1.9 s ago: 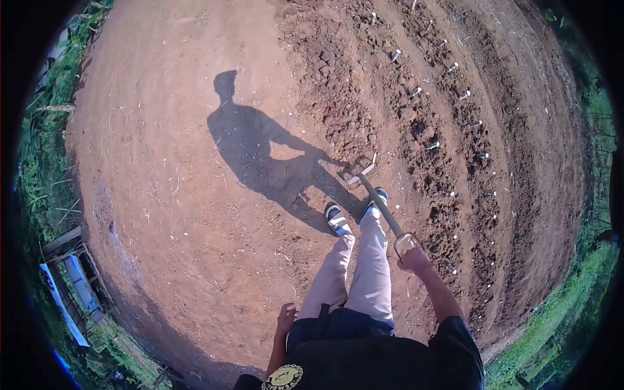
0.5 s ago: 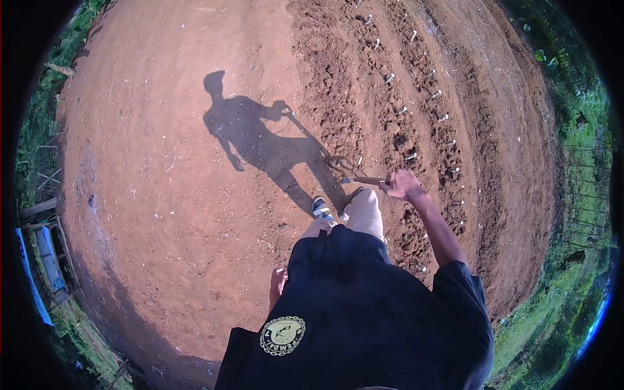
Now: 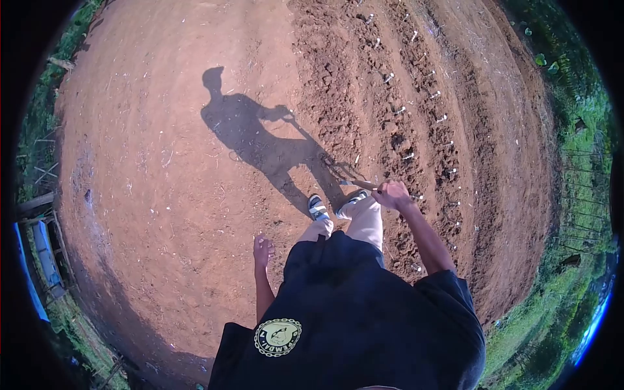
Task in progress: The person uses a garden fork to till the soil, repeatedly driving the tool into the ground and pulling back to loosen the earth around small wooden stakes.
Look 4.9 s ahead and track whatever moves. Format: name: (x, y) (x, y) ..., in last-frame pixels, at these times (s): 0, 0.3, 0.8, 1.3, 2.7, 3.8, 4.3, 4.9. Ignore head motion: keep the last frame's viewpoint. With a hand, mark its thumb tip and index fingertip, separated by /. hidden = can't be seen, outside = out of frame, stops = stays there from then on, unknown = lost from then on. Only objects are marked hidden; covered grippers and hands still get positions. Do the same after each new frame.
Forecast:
garden fork with D-handle: (367, 185) (368, 183) (359, 173) (367, 175) (372, 175) (350, 217) (362, 211) (361, 218)
left hand: (267, 240)/(265, 235) (279, 259)/(277, 257) (269, 248)/(268, 247) (277, 240)/(275, 237) (272, 257)/(268, 253) (283, 301)/(282, 297) (289, 298)/(287, 294) (292, 291)/(290, 287)
right hand: (374, 193)/(382, 190) (388, 182)/(401, 188) (367, 171)/(379, 170) (366, 181)/(376, 180) (369, 187)/(377, 191) (357, 269)/(360, 271) (366, 256)/(369, 256) (369, 217)/(380, 214)

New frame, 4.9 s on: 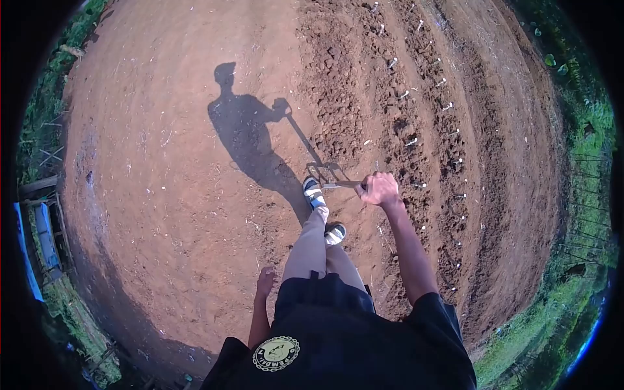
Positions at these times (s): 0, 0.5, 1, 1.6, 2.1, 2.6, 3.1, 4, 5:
garden fork with D-handle: (349, 184) (358, 192) (357, 160) (372, 150) (366, 148) (368, 158) (367, 168) (349, 215) (366, 160)
left hand: (273, 272)/(272, 268) (278, 282)/(276, 279) (277, 258)/(276, 255) (274, 224)/(272, 220) (281, 211)/(281, 210) (283, 207)/(277, 203) (277, 234)/(274, 228) (327, 250)/(324, 245) (297, 247)/(296, 244)
right hand: (358, 183)/(372, 182) (374, 187)/(387, 193) (368, 164)/(381, 166) (381, 162)/(392, 167) (365, 171)/(370, 175) (380, 183)/(383, 190) (374, 192)/(382, 195) (354, 267)/(357, 270) (379, 175)/(386, 176)

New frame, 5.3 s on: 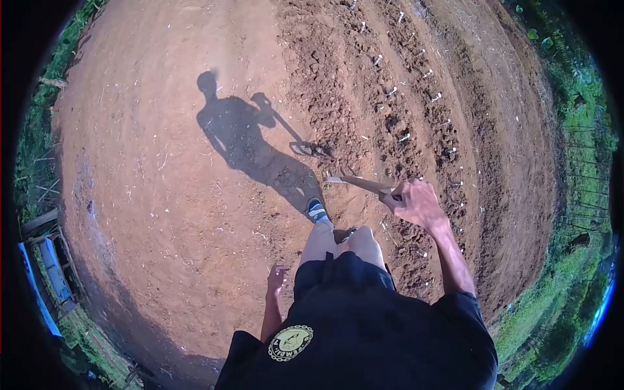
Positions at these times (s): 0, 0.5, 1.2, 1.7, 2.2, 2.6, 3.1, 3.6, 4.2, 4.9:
garden fork with D-handle: (368, 185) (364, 183) (361, 189) (362, 193) (371, 201) (376, 194) (372, 170) (369, 169) (372, 195) (372, 225)
left hand: (284, 269)/(283, 267) (283, 273)/(282, 270) (286, 266)/(285, 264) (278, 263)/(277, 261) (278, 245)/(277, 242) (287, 237)/(285, 234) (281, 220)/(280, 216) (269, 249)/(267, 246) (272, 289)/(269, 286) (338, 275)/(335, 270)
right hand: (396, 200)/(403, 192) (372, 192)/(382, 195) (370, 195)/(382, 192) (371, 192)/(385, 192) (372, 207)/(382, 202) (374, 203)/(384, 200) (371, 182)/(377, 182) (370, 168)/(379, 166) (377, 203)/(384, 206) (381, 273)/(383, 274)

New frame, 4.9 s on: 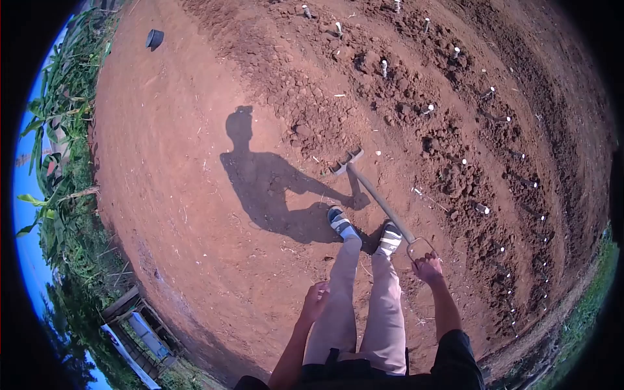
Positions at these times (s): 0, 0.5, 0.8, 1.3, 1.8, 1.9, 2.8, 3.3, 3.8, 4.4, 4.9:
garden fork with D-handle: (380, 201) (385, 201) (369, 202) (191, 304) (200, 334) (203, 328) (265, 206) (267, 223) (275, 215) (289, 190) (295, 170)
left hand: (328, 292)/(325, 284) (348, 285)/(342, 275) (315, 291)/(309, 282) (264, 327)/(257, 321) (282, 327)/(279, 319) (276, 325)/(274, 318) (261, 355)/(253, 353) (276, 326)/(271, 318) (219, 298)/(215, 291) (260, 290)/(256, 282) (242, 296)/(237, 288)
right hand: (413, 266)/(418, 266) (422, 259)/(425, 260) (403, 271)/(411, 266) (176, 301)/(195, 290) (166, 326)/(195, 325) (180, 327)/(208, 323) (249, 187)/(279, 170) (256, 205)/(285, 191) (264, 208)/(296, 194) (290, 210)/(317, 203) (295, 188)/(319, 181)

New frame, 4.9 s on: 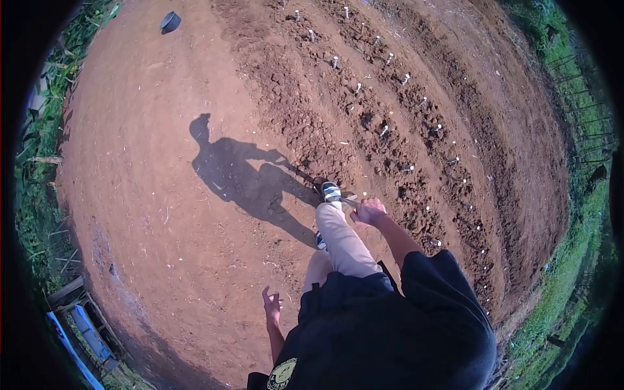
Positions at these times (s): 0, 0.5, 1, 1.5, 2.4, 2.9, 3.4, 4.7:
garden fork with D-handle: (350, 203) (352, 200) (354, 196) (354, 208) (361, 240) (366, 242) (345, 250) (333, 257)
left hand: (277, 293)/(267, 287) (292, 319)/(283, 314) (277, 279)/(267, 275) (291, 323)/(284, 315) (349, 303)/(347, 294) (339, 309)/(335, 301) (289, 319)/(282, 314) (300, 325)/(291, 321)
right hand: (352, 214)/(362, 212) (355, 213)/(363, 210) (360, 212)/(368, 213) (361, 216)/(369, 212) (381, 286)/(382, 287) (382, 290)/(384, 290) (361, 240)/(365, 229) (341, 256)/(349, 240)

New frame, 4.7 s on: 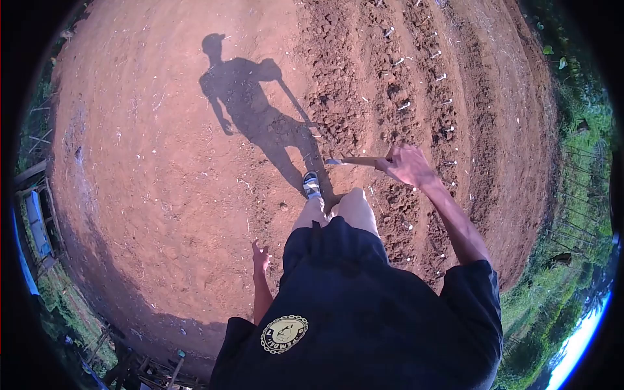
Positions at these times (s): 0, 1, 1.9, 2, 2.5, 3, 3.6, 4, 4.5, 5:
garden fork with D-handle: (362, 161) (363, 170) (362, 155) (364, 154) (376, 150) (365, 151) (359, 190) (346, 207) (353, 204) (367, 186)
left hand: (267, 246)/(257, 239) (267, 248)/(259, 241) (264, 224)/(259, 218) (261, 219)/(257, 212) (281, 203)/(277, 196) (277, 207)/(271, 199) (288, 241)/(286, 232) (315, 250)/(314, 244) (318, 256)/(315, 249) (284, 241)/(281, 236)
right hand: (375, 159)/(381, 153) (385, 176)/(393, 174) (364, 164)/(375, 164) (364, 165)/(374, 165) (376, 169)/(381, 175) (366, 163)/(374, 166) (352, 231)/(359, 231) (346, 262)/(348, 262) (357, 259)/(359, 258) (373, 195)/(379, 190)

